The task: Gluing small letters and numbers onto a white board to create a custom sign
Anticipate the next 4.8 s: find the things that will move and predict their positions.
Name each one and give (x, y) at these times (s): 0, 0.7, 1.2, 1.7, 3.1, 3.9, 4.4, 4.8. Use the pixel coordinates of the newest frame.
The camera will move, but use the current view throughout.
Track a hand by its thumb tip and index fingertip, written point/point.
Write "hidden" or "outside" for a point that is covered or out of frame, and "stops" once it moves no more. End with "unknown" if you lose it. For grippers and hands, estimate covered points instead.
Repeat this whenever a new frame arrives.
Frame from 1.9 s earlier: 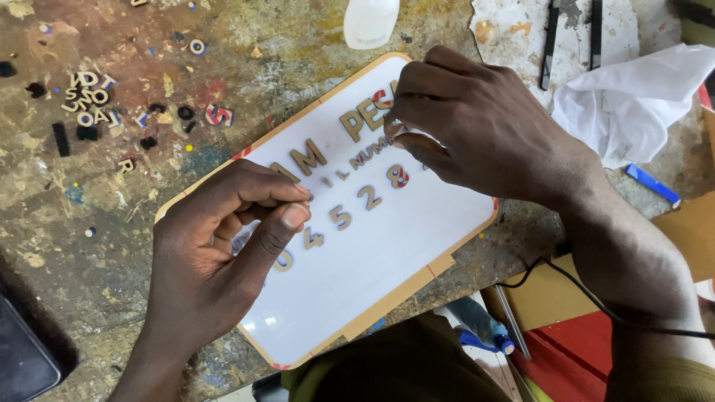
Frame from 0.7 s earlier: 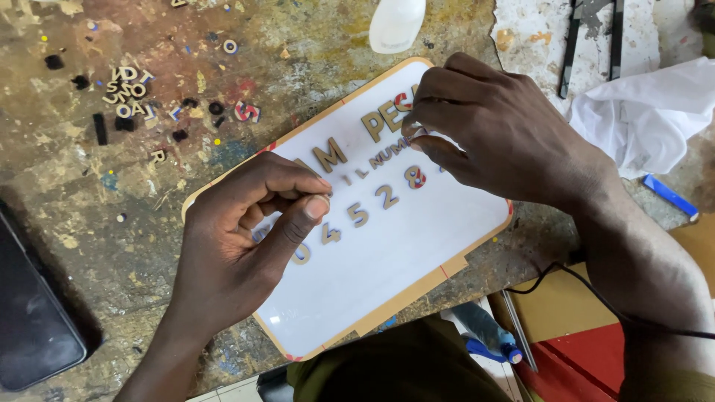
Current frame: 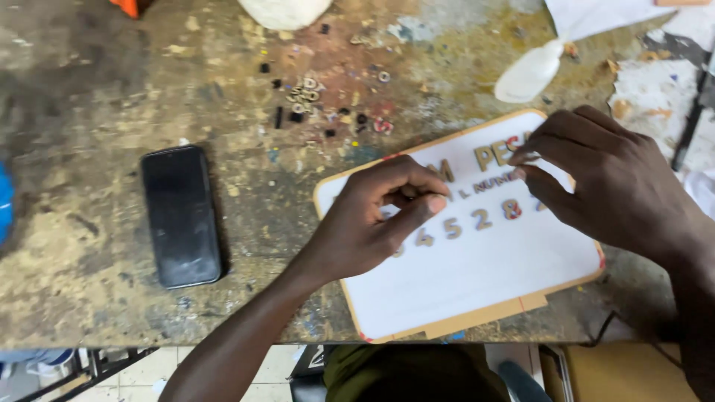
small letter D: (309, 84) (309, 84) (316, 87) (484, 185) (424, 198) stops
small letter O: (383, 77) (383, 77) (383, 77) (383, 77) (383, 77) (383, 77) (383, 77) (412, 114)
left hand: (440, 200)/(445, 198) (289, 112)/(296, 76) (307, 86)/(318, 76) (463, 181)/(479, 180) (413, 161)/(419, 155) (312, 86)/(316, 82) (358, 104)/(369, 82) (371, 80)/(373, 84)
right hand: (521, 168)/(519, 158) (520, 155)/(542, 155) (507, 156)/(534, 160) (492, 192)/(486, 184) (428, 196)/(428, 190) (425, 202)/(424, 191) (448, 185)/(442, 178) (466, 183)/(461, 173)

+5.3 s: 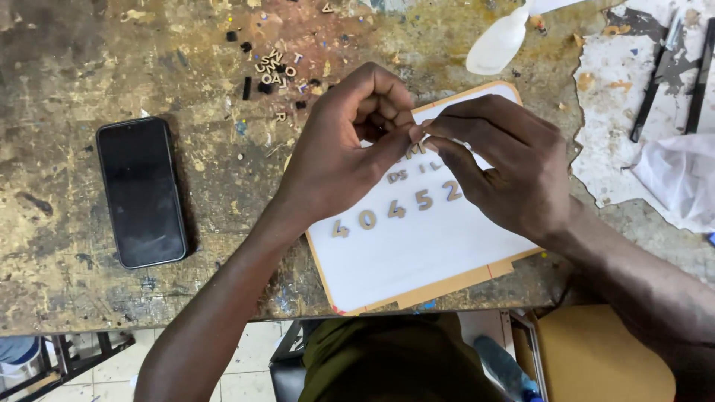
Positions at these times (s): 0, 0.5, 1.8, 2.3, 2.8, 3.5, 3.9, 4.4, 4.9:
small letter O: (422, 141) (402, 151) (380, 181) stops
small letter O: (266, 78) (266, 78) (266, 78) (266, 78) (266, 78) hidden hidden (404, 152) (408, 154)
left hand: (417, 130)/(407, 114) (396, 138)/(395, 125) (274, 52)/(273, 59) (286, 72)/(288, 62) (235, 64)/(254, 54) (278, 78)/(269, 81) (348, 107)/(341, 109) (400, 153)/(395, 118) (404, 151)/(400, 110)
right hand: (429, 139)/(422, 130) (408, 154)/(406, 144) (389, 174)/(382, 161) (402, 167)/(392, 158) (414, 160)/(405, 155) (413, 161)/(405, 156) (412, 162)/(411, 153) (413, 154)/(409, 145) (409, 162)/(416, 149)

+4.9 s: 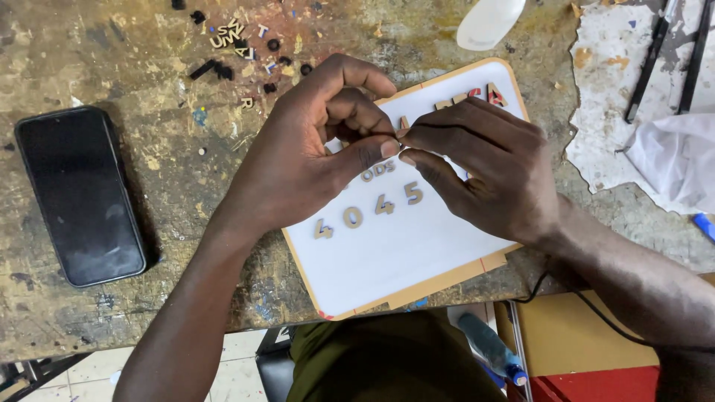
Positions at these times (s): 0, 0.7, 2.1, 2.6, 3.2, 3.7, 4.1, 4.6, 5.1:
small letter O: (400, 146) (355, 181) stops
left hand: (397, 145)/(392, 97) (363, 101)/(359, 64) (368, 108)/(369, 76) (369, 109)/(370, 81) (370, 111)/(371, 84) (369, 109)/(373, 82) (365, 108)/(369, 82) (218, 15)/(211, 25) (250, 61)/(262, 29)
right hand: (402, 156)/(410, 141) (355, 179)/(355, 173) (355, 183)/(353, 173) (358, 177)/(356, 172) (362, 176)/(350, 170) (361, 178)/(353, 170) (373, 161)/(361, 151) (387, 157)/(376, 146) (409, 147)/(395, 140)

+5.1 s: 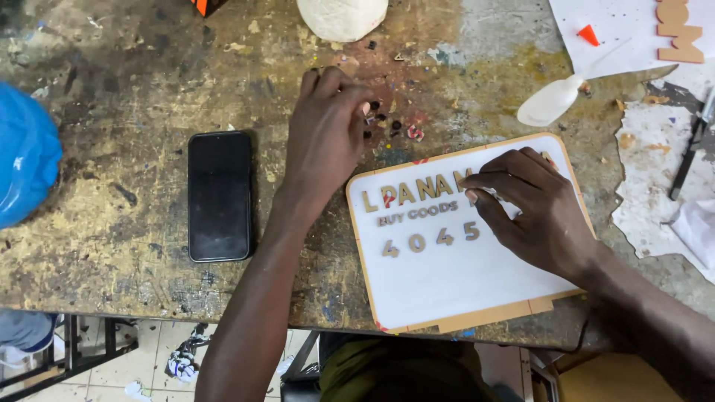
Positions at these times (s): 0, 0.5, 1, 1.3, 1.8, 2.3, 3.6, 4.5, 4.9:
small letter O: hidden hidden hidden (478, 194) (484, 194) (490, 195) (534, 256) stops
left hand: (357, 116)/(371, 96) (367, 119)/(372, 105) (437, 158)/(459, 162) (462, 170)/(468, 184) (470, 175)/(475, 186) (484, 198)/(488, 187) (464, 184)/(475, 175) (414, 110)/(412, 101) (396, 125)/(395, 118)
right hand: (475, 192)/(465, 184) (481, 189)/(470, 181) (487, 185)/(479, 162) (480, 194)/(481, 186) (485, 196)/(485, 179) (503, 192)/(494, 180) (543, 258)/(533, 256) (549, 251)/(532, 235) (533, 220)/(522, 208)

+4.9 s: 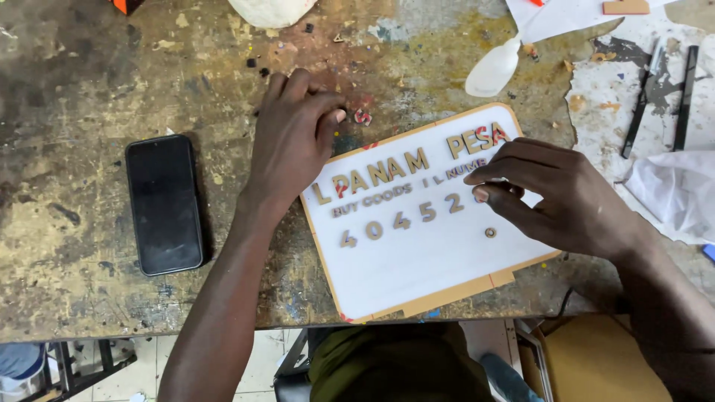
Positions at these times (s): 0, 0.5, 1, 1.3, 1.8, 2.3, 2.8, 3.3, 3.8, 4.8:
small letter O with black back: hidden hidden (468, 195) (513, 221) (514, 222) (514, 222) (510, 225) (510, 225) (510, 225) hidden
left hand: (340, 109)/(340, 102) (434, 174)/(443, 175) (436, 180)/(459, 187) (427, 171)/(442, 171) (421, 168)/(440, 168) (421, 167)/(440, 166) (339, 110)/(342, 88) (309, 108)/(308, 105) (343, 126)/(334, 124) (436, 194)/(455, 187)
right hand: (481, 194)/(470, 183) (474, 188)/(464, 162) (479, 201)/(464, 189) (522, 223)/(510, 219) (525, 224)/(509, 222) (526, 223)/(508, 222) (525, 179)/(500, 163) (480, 146)/(466, 139) (483, 142)/(470, 141) (513, 231)/(504, 219)

